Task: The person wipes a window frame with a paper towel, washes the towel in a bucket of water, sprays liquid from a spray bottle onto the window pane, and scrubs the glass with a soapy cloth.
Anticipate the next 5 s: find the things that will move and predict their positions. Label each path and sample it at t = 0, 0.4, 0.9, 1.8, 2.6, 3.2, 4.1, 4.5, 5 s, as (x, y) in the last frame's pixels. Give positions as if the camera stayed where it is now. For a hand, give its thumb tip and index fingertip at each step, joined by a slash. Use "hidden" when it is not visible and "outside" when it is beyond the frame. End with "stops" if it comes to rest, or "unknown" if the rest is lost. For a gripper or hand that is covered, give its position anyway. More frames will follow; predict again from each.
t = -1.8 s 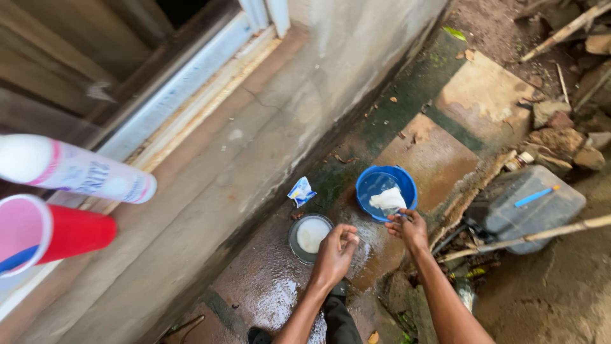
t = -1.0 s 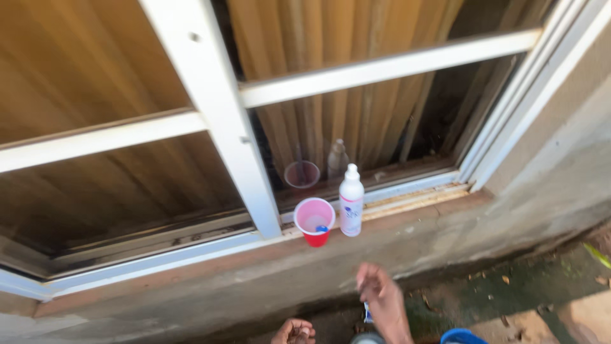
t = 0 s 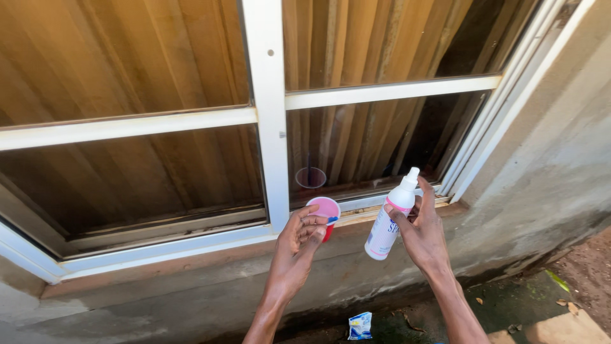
white spray bottle with pink band: (392, 216) (369, 238) (154, 102) outside hidden hidden hidden hidden hidden
left hand: (325, 229)/(319, 207) (386, 269)/(356, 219) (185, 164)/(100, 84) outside outside outside outside outside outside
right hand: (390, 208)/(419, 180) (383, 228)/(376, 162) (103, 98)/outside unknown

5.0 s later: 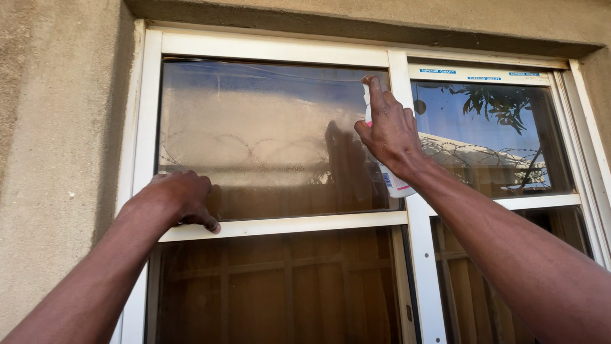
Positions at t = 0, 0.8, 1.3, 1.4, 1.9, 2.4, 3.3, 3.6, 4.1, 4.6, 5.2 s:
white spray bottle with pink band: (381, 143) (430, 134) (432, 184) (441, 207) (388, 230) (264, 182) outside outside outside outside outside
left hand: (216, 235)/(194, 215) (216, 237)/(194, 214) (216, 236)/(190, 217) (216, 236)/(190, 217) (218, 236)/(192, 213) (207, 232)/(183, 219) (198, 275)/(180, 238) outside outside outside outside
right hand: (365, 125)/(370, 80) (409, 104)/(420, 65) (406, 153)/(404, 122) (412, 182)/(409, 149) (352, 213)/(348, 172) (242, 156)/(238, 114) (316, 318)/(331, 260) outside outside outside outside

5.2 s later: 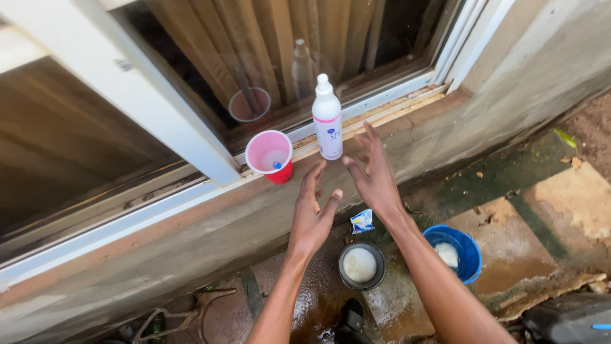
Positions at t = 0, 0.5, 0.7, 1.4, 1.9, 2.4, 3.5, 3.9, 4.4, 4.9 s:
white soapy cloth: hidden hidden hidden (351, 269) (360, 269) (367, 261) (238, 279) (97, 320) outside hidden
left hand: (340, 193)/(321, 160) (356, 270)/(353, 256) (358, 275)/(356, 265) (351, 274)/(351, 267) (356, 269)/(353, 261) (365, 254)/(364, 249) (217, 294)/(217, 270) outside/(42, 323) unknown
right hand: (347, 161)/(368, 121) (382, 286)/(386, 273) (369, 289)/(372, 276) (347, 260)/(352, 266) (363, 260)/(360, 259) (374, 252)/(365, 254) (258, 281)/(265, 239) (110, 321)/(133, 253) unknown

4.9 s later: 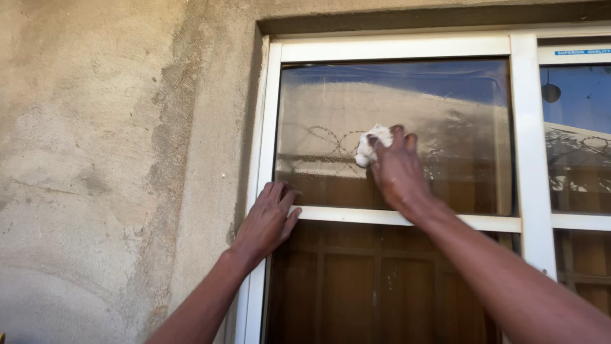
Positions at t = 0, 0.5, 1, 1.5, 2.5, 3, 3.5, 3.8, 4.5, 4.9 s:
white soapy cloth: (377, 146) (326, 113) (426, 166) (296, 178) (440, 177) (471, 125) (412, 88) (368, 89) (299, 79) (299, 117)
left hand: (295, 211)/(293, 193) (295, 213)/(292, 206) (291, 208)/(290, 207) (288, 208)/(288, 203) (380, 211)/(375, 205) (343, 174)/(334, 162) (328, 172)/(322, 147) (325, 176)/(321, 148) (303, 175)/(299, 153) (299, 176)/(295, 153)
right hand: (377, 164)/(374, 138) (325, 127)/(313, 95) (431, 188)/(417, 161) (320, 202)/(283, 173) (463, 198)/(423, 177) (463, 147)/(458, 112) (396, 99)/(404, 82) (346, 99)/(355, 67) (289, 73)/(287, 66) (300, 126)/(290, 108)

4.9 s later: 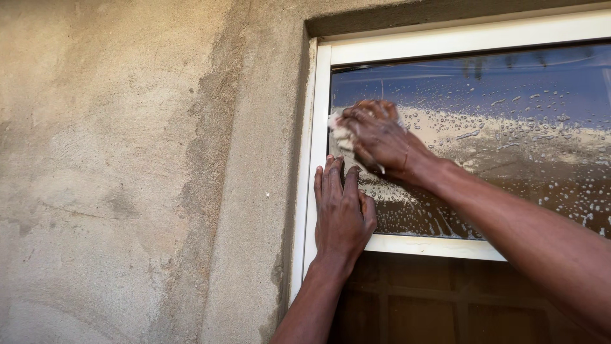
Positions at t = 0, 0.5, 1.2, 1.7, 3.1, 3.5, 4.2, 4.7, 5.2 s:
white soapy cloth: (355, 127) (353, 104) (477, 76) (492, 73) (600, 71) outside (352, 169) (368, 96) (499, 149)
left hand: (359, 196)/(353, 169) (357, 194)/(351, 169) (381, 196)/(367, 168) (376, 197)/(367, 170) (377, 194)/(367, 171) (382, 194)/(371, 172) (371, 200)/(350, 160) (399, 104)/(385, 74) (532, 181)/(542, 140)
right hand: (357, 137)/(344, 117) (348, 115)/(337, 88) (477, 96)/(463, 77) (500, 90)/(454, 71) outside/(589, 52) outside (370, 198)/(353, 134) outside/(604, 332) outside

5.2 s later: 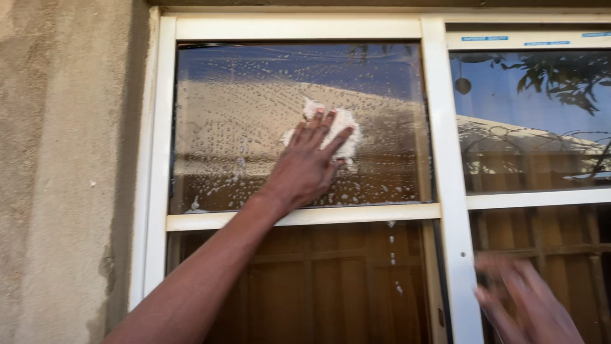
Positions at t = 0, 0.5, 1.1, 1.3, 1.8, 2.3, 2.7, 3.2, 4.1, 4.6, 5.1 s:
white soapy cloth: (325, 134) (375, 129) (398, 60) (407, 87) (309, 94) (261, 56) (409, 71) (345, 163) (325, 142) (196, 77) (315, 123)
left hand: (346, 160)/(354, 126) (394, 151)/(401, 116) (420, 77)/(415, 46) (414, 108)/(422, 73) (306, 120)/(314, 93) (291, 63)/(263, 35) (401, 95)/(430, 62) (314, 179)/(368, 164) (317, 169)/(343, 138) (221, 100)/(201, 66) (313, 153)/(332, 116)
right hand: (475, 272)/(487, 243) (432, 155)/(464, 130) (434, 160)/(468, 132) (432, 163)/(464, 135) (435, 166)/(468, 135) (434, 169)/(464, 139) (438, 170)/(470, 137) (434, 171)/(465, 139) (437, 178)/(459, 151) (437, 180)/(458, 152) unknown

